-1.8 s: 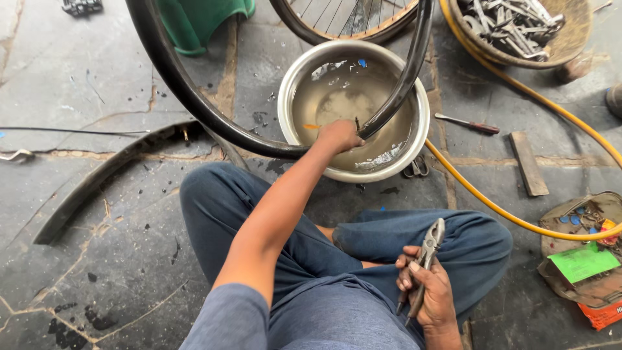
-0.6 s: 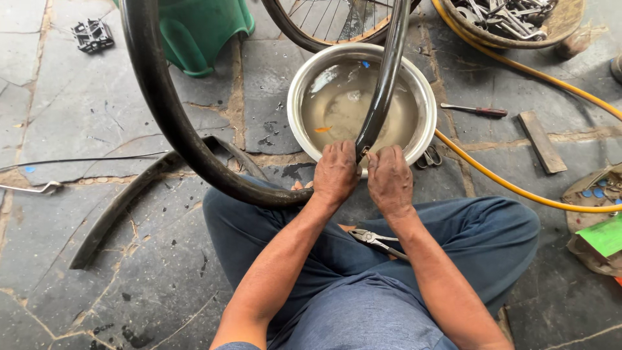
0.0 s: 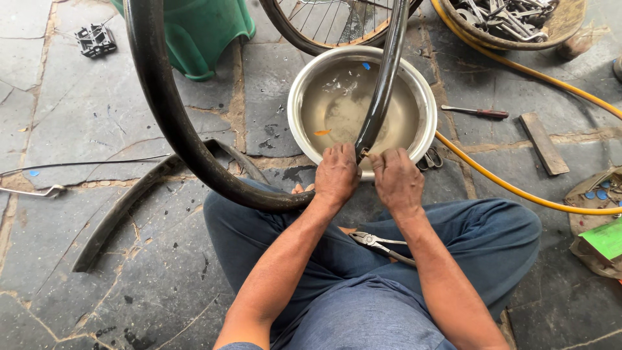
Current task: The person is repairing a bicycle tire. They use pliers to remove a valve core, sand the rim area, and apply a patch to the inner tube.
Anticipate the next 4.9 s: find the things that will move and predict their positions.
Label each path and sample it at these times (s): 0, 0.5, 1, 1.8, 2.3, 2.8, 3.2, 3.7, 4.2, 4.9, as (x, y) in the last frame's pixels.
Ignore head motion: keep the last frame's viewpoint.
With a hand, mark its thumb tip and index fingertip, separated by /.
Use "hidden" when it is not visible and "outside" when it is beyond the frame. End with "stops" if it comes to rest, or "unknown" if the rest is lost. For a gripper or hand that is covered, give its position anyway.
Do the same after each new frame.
black bicycle inner tube: (367, 136) (368, 139) (366, 137) (368, 137) (366, 129) (372, 133) (382, 132) (386, 134) (388, 133) (390, 141)
metal pliers: (381, 244) (381, 244) (381, 244) (381, 244) (381, 244) (389, 249) (447, 223) (402, 218) (401, 210) (407, 215)
left hand: (355, 166)/(350, 154) (353, 163)/(350, 155) (353, 165)/(350, 155) (361, 165)/(361, 155) (361, 145)/(376, 154) (374, 163)/(385, 144) (379, 164)/(392, 145) (379, 168)/(396, 150) (377, 169)/(399, 147) (376, 172)/(395, 156)
right hand: (372, 156)/(383, 161) (366, 160)/(377, 152) (367, 159)/(377, 162) (396, 142)/(384, 147) (379, 139)/(372, 139) (406, 269)/(408, 248) (442, 252)/(435, 242) (433, 258)/(404, 238) (432, 248)/(394, 221) (427, 247)/(400, 223)

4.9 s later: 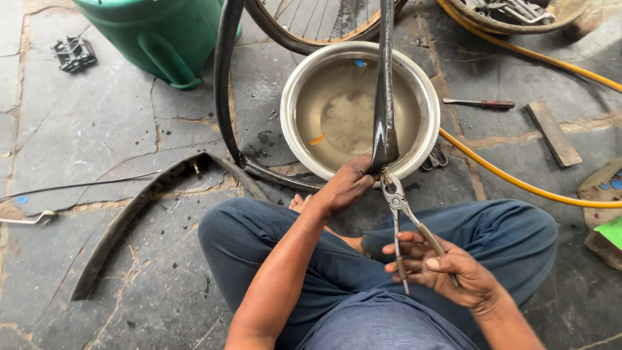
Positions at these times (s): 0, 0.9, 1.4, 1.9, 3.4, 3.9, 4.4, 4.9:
metal pliers: (406, 224) (401, 220) (402, 209) (400, 222) (402, 221) (398, 218) (402, 220) (397, 215)
left hand: (372, 177)/(391, 159) (368, 176)/(391, 153) (364, 170)/(380, 154) (365, 173)/(385, 153) (363, 176)/(386, 156) (367, 174)/(379, 163) (365, 175)/(386, 155) (366, 172)/(376, 164)
right hand: (430, 258)/(400, 232) (427, 257)/(395, 235) (411, 249)/(402, 231) (428, 255)/(401, 238) (428, 248)/(401, 238) (413, 255)/(392, 235) (421, 246)/(396, 238) (413, 253)/(392, 234)

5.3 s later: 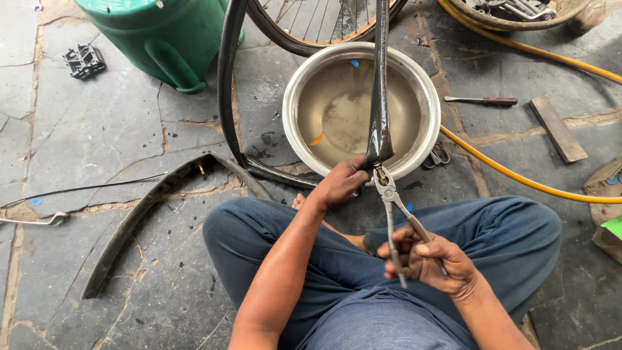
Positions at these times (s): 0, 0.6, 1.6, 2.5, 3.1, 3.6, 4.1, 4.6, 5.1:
black bicycle inner tube: (379, 142) (375, 139) (389, 126) (392, 124) (394, 125) (390, 129) (390, 124) stops
metal pliers: (398, 219) (387, 224) (390, 215) stops
left hand: (365, 176)/(380, 164) (369, 169)/(370, 168) (387, 169)/(388, 159) (385, 171)/(390, 163) (385, 170)/(384, 165) (382, 172)/(381, 168) (383, 171)/(383, 165) (381, 169)/(384, 163) (377, 170)/(380, 164)
right hand: (420, 247)/(396, 236) (387, 238)/(398, 221) (392, 160)/(397, 157) (395, 164)/(403, 161) (398, 160)/(403, 160) (396, 160)/(401, 162) (395, 167)/(401, 157) (396, 163)/(400, 159) (388, 175)/(393, 161)

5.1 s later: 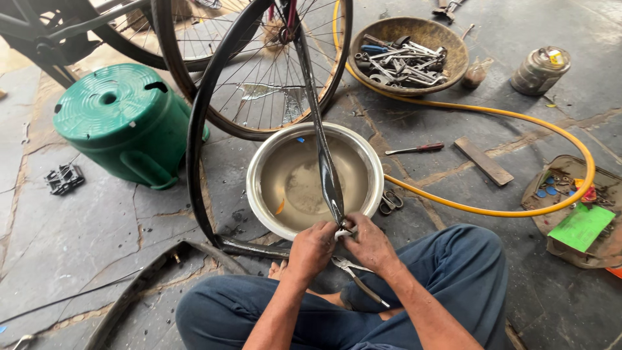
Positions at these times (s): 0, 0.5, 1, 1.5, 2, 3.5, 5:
right hand: (345, 239)/(347, 224) (347, 233)/(350, 222) (345, 229)/(348, 223) (347, 224)/(346, 226) (350, 229)/(348, 231) (345, 234)/(352, 227) (359, 216)/(351, 228)

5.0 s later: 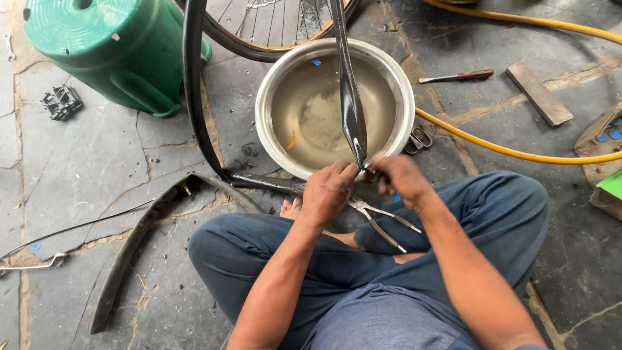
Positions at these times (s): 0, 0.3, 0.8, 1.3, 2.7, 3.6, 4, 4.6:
right hand: (386, 151)/(376, 164) (385, 150)/(375, 163) (368, 168)/(361, 175) (367, 168)/(374, 167) (372, 167)/(372, 171) (374, 159)/(378, 159) (374, 164)/(378, 167) (376, 165)/(375, 161)

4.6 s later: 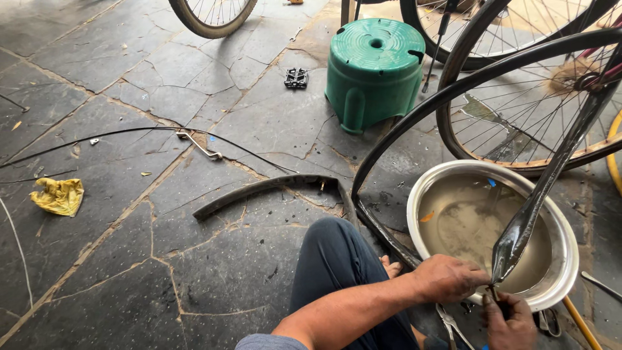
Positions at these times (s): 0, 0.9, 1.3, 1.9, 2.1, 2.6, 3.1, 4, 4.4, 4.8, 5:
black bicycle inner tube: (510, 248) (514, 242) (503, 243) (517, 252) (517, 251) (520, 256) (495, 259) (494, 251) (498, 251) (479, 241) (458, 234)
left hand: (472, 290)/(489, 282) (476, 291)/(494, 283) (465, 287)/(487, 279) (485, 289)/(493, 285) (486, 289)/(492, 284) (487, 288)/(494, 283) (474, 278)/(486, 267) (468, 271)/(484, 265) (478, 268)/(492, 259) (462, 264)/(463, 254) (439, 257)/(445, 246)
right hand: (490, 300)/(491, 296) (501, 296)/(504, 299) (499, 295)/(489, 292) (507, 302)/(495, 301) (507, 306)/(516, 305) (500, 299)/(512, 284) (516, 345)/(525, 344) (543, 214)/(567, 207) outside outside outside

